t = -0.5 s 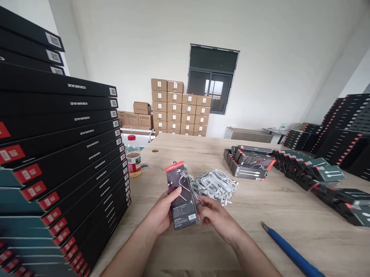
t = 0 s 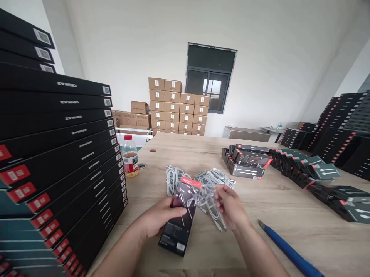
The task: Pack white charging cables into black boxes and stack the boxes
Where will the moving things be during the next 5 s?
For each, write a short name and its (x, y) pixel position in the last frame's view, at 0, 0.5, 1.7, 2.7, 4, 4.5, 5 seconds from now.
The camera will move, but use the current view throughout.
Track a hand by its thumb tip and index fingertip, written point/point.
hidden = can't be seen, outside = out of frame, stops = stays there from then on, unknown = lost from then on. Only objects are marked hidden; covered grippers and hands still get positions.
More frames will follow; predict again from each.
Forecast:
black retail box with red top: (180, 217) (183, 238) (178, 228) (173, 207) (178, 202) (180, 200) (182, 199)
clear plastic wrapper: (207, 195) (221, 190) hidden hidden hidden hidden hidden
left hand: (189, 210)/(189, 203) (190, 237)/(195, 226) (195, 207)/(191, 202) (196, 218)/(200, 195) (194, 220)/(207, 202) unknown
right hand: (212, 187)/(215, 190) (233, 177)/(234, 171) unknown

